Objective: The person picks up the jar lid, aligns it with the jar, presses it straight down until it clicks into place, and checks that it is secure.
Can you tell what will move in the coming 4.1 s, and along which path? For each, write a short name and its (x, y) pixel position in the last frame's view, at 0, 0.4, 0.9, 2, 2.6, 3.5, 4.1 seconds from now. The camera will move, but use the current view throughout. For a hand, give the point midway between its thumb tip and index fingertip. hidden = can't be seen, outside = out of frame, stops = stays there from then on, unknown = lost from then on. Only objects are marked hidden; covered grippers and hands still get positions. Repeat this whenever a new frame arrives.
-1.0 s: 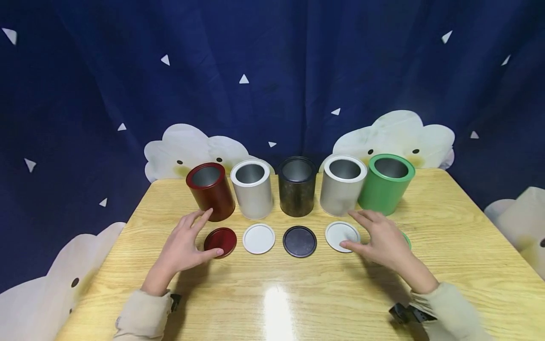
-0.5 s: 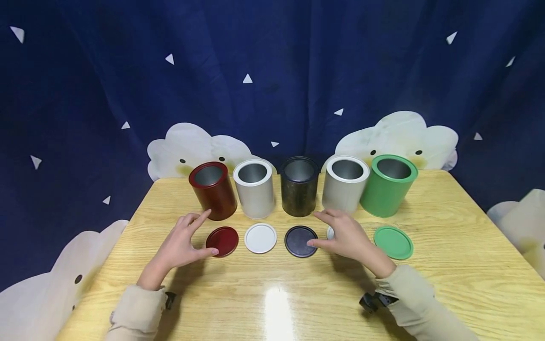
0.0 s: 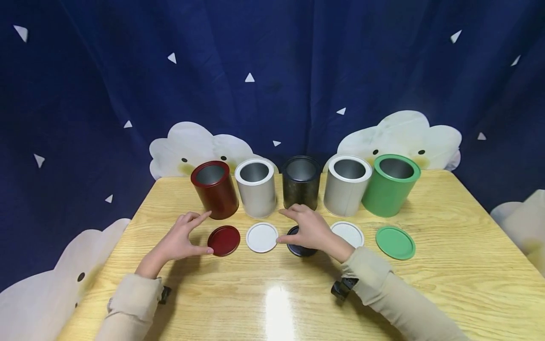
dark red jar lid: (224, 241) (224, 241) (224, 241) (224, 241) (224, 241) (210, 256) (214, 253)
left hand: (215, 231) (213, 233) (212, 237) (218, 241) (218, 241) (206, 257) (209, 253)
right hand: (280, 226) (261, 230) (245, 234) (238, 242) (236, 244) (225, 252) (224, 252)

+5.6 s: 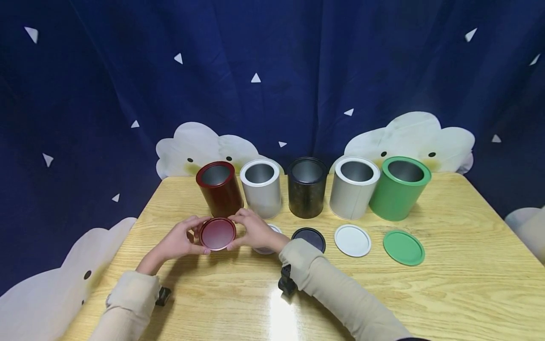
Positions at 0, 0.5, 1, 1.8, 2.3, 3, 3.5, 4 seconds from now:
dark red jar lid: (217, 234) (217, 226) (217, 217) (214, 199) (211, 187) (211, 177) (213, 171) (212, 169)
left hand: (214, 234) (214, 227) (213, 218) (208, 199) (202, 189) (204, 178) (207, 172) (207, 170)
right hand: (230, 233) (229, 227) (228, 218) (225, 201) (222, 190) (222, 177) (223, 172) (223, 168)

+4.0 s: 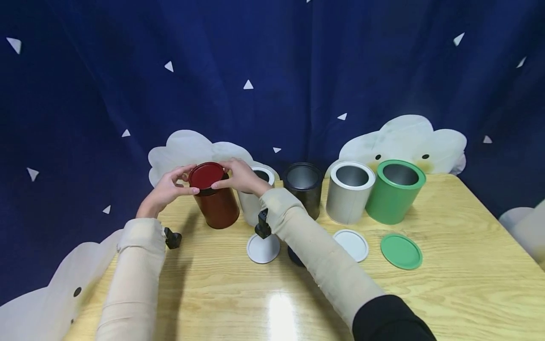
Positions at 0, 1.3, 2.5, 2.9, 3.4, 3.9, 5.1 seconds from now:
right hand: (217, 176) (220, 180) (219, 182) (219, 182) (221, 182) (221, 181) (227, 182)

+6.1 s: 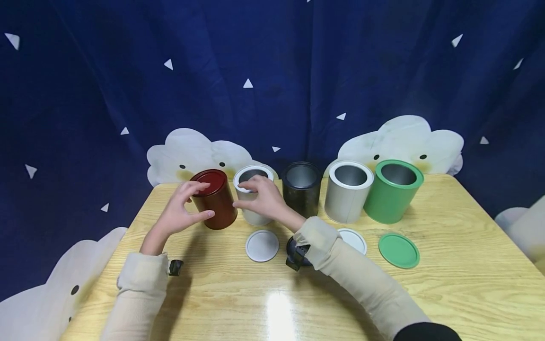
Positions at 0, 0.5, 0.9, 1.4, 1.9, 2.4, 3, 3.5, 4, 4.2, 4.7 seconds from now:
left hand: (213, 199) (222, 207) (231, 214) (241, 221) (250, 231) (252, 237) (254, 243) (255, 245) stops
right hand: (239, 195) (250, 203) (260, 209) (269, 218) (271, 229) (273, 238) (273, 244) stops

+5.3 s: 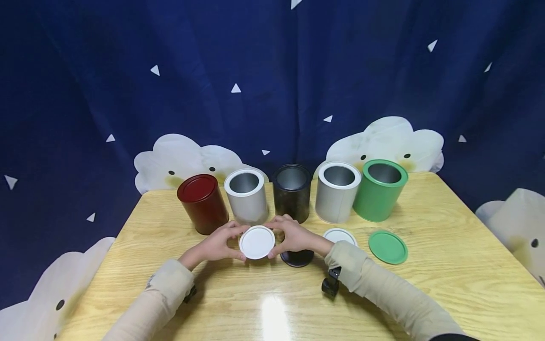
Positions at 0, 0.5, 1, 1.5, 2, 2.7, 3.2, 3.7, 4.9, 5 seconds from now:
white jar lid: (257, 242) (256, 236) (256, 230) (254, 220) (252, 211) (249, 196) (246, 186) (243, 179) stops
left hand: (252, 243) (251, 237) (249, 231) (246, 221) (242, 212) (239, 199) (237, 190) (234, 182) stops
right hand: (267, 242) (268, 237) (267, 230) (267, 220) (265, 212) (261, 197) (258, 187) (255, 180) stops

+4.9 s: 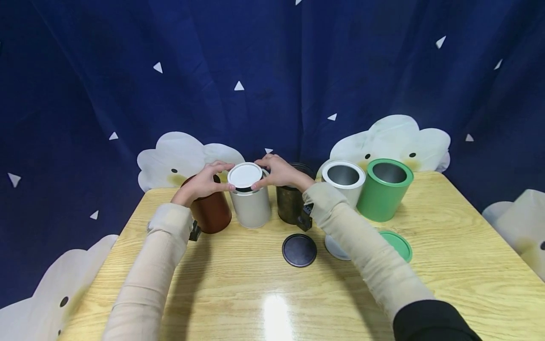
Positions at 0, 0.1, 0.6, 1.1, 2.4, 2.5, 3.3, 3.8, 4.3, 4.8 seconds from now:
left hand: (237, 177) (237, 178) (238, 181) (238, 181) (238, 182) (238, 183) (237, 183) (235, 182) (240, 185) (243, 192)
right hand: (255, 177) (255, 176) (256, 179) (256, 178) (259, 180) (259, 180) (260, 178) (269, 177) (276, 185) (284, 190)

